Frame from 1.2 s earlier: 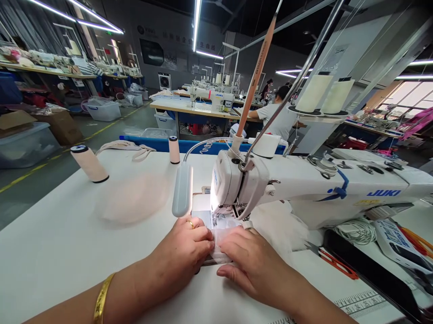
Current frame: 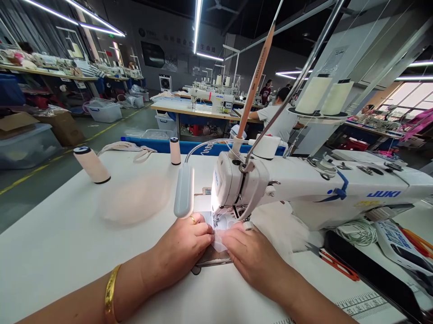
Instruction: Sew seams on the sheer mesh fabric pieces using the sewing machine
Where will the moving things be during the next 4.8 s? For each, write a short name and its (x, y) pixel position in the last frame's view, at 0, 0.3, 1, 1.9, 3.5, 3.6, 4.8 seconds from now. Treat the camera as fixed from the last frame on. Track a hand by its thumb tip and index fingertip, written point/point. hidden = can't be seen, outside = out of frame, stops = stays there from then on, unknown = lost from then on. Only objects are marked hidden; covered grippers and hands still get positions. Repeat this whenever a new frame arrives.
sheer pale pink mesh piece: (219, 241) (219, 240) (217, 229) (216, 236) (210, 224) (209, 225) (86, 208)
left hand: (206, 236)/(215, 245) (206, 234)/(215, 243) (209, 227)/(212, 226) (211, 248)/(210, 261) (201, 229)/(198, 238) (199, 230)/(195, 240) (78, 179)/(81, 192)
right hand: (236, 245)/(234, 258) (238, 245)/(236, 258) (234, 236)/(221, 234) (233, 249)/(227, 258) (230, 237)/(214, 235) (229, 241)/(212, 239) (131, 176)/(142, 184)

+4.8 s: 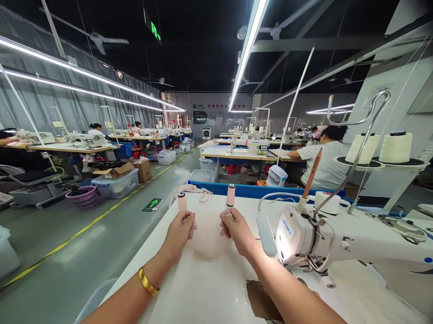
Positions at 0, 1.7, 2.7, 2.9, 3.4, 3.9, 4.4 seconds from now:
sheer pale pink mesh piece: (208, 232) (227, 231) stops
left hand: (199, 212)/(194, 220) (262, 290)/(277, 286) (290, 290)/(274, 290) (300, 299)/(288, 299) (299, 290)/(284, 301) (301, 289)/(291, 298) (301, 293)/(291, 299)
right hand: (220, 212)/(223, 218) outside outside outside (299, 291)/(303, 296) (302, 287)/(305, 299) (302, 290)/(305, 301)

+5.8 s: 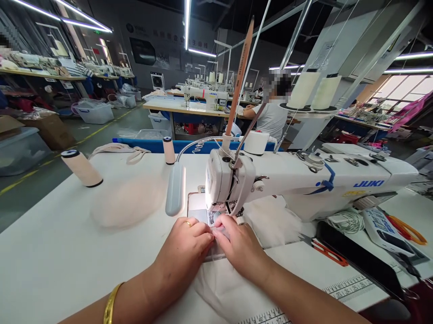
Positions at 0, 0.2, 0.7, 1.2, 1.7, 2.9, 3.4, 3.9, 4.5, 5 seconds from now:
sheer pale pink mesh piece: (218, 274) (217, 273) (219, 268) (216, 259) (215, 233) (215, 243) (211, 235) (215, 243) (214, 238) (213, 233)
left hand: (208, 234)/(208, 250) (207, 234)/(213, 245) (207, 238)/(214, 236) (206, 297)/(214, 255) (205, 233)/(206, 235) (202, 242)/(212, 249) (206, 229)/(214, 235) (208, 245)/(214, 256) (202, 240)/(209, 248) (202, 234)/(208, 241)
right hand: (220, 231)/(217, 232) (224, 234)/(212, 238) (226, 229)/(215, 229) (219, 273)/(217, 243) (229, 229)/(218, 233) (227, 251)/(225, 255) (222, 234)/(215, 235) (217, 253)/(226, 257) (220, 248)/(221, 250) (221, 239)/(218, 243)

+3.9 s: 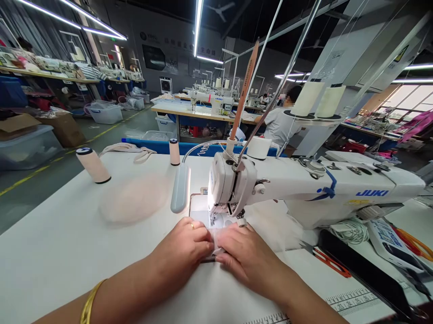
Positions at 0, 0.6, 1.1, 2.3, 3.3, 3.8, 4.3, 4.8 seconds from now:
sheer pale pink mesh piece: (216, 243) (215, 238) (214, 234) (212, 244) (214, 239) (213, 234) (213, 223) (214, 232)
left hand: (208, 244)/(214, 256) (203, 239)/(209, 248) (203, 233)/(209, 241) (203, 238)/(200, 253) (207, 251)/(211, 266) (198, 239)/(204, 252) (205, 220)/(202, 234) (201, 235)/(212, 245)
right hand: (217, 253)/(225, 258) (220, 249)/(221, 250) (221, 240)/(219, 243) (231, 248)/(222, 255) (227, 253)/(219, 259) (228, 243)/(215, 245) (223, 234)/(212, 235) (227, 237)/(216, 240)

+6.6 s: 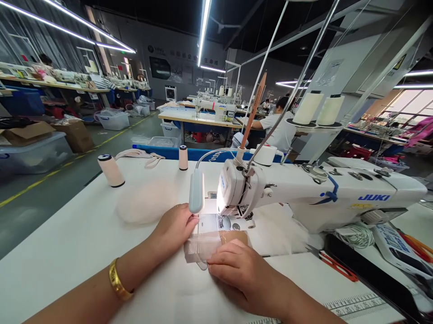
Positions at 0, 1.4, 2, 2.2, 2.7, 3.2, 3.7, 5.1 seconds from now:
sheer pale pink mesh piece: (202, 245) (223, 246) (251, 323) (244, 307) (234, 279) (230, 274) stops
left hand: (195, 216)/(191, 224) (214, 237)/(222, 244) (239, 289)/(236, 297) (235, 273)/(231, 285) (221, 243)/(219, 258) (218, 237)/(218, 250) (218, 238)/(216, 235) (224, 237)/(224, 243)
right hand: (223, 275)/(207, 275) (230, 243)/(229, 252) (251, 288)/(256, 297) (242, 267)/(248, 277) (229, 235)/(233, 239) (230, 240)/(227, 250) (236, 238)/(224, 242) (230, 237)/(230, 243)

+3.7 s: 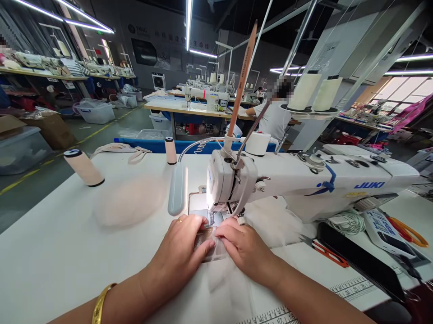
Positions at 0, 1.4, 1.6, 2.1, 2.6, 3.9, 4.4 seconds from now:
left hand: (209, 237)/(206, 234) (213, 237)/(214, 243) (215, 235)/(210, 245) (219, 236)/(208, 248) (208, 232)/(209, 238) (209, 245)/(216, 240) (209, 244)/(217, 234)
right hand: (228, 236)/(215, 241) (221, 236)/(221, 243) (220, 238)/(220, 241) (217, 239)/(221, 243) (220, 228)/(220, 236) (226, 228)/(214, 227) (225, 227)/(214, 225)

